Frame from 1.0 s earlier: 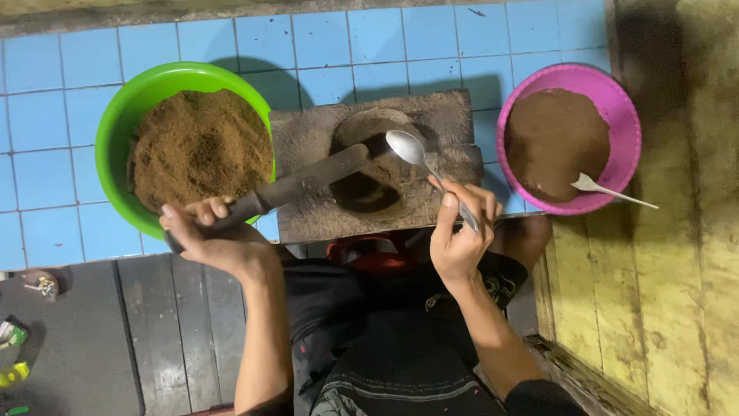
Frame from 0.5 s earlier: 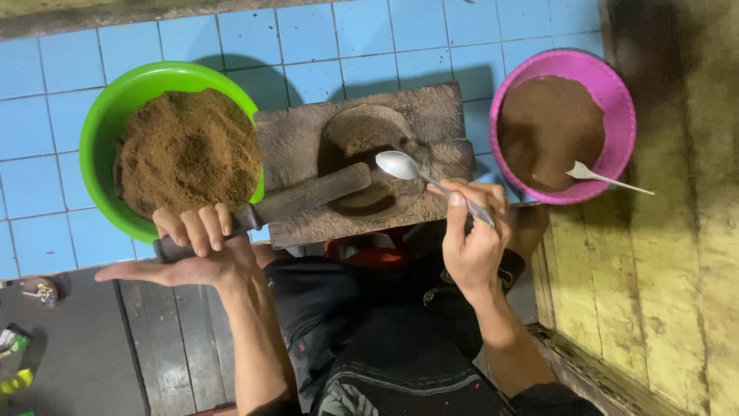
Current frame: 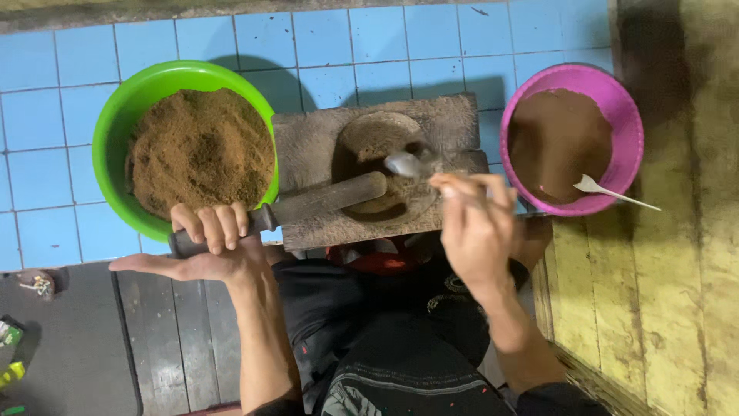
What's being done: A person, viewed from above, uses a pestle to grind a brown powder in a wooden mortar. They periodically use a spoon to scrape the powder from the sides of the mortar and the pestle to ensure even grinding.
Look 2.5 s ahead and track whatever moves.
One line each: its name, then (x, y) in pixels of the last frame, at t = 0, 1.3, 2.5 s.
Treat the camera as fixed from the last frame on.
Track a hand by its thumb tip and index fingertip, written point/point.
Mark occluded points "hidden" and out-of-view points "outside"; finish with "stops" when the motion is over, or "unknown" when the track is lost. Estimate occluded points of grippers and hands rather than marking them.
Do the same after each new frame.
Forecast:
metal spoon: (436, 180) (404, 187) (428, 171)
left hand: (128, 277)/(202, 244) (131, 273)/(203, 238) (155, 291)/(224, 254)
right hand: (449, 187)/(441, 178) (414, 209)/(411, 191) (441, 173)/(424, 173)

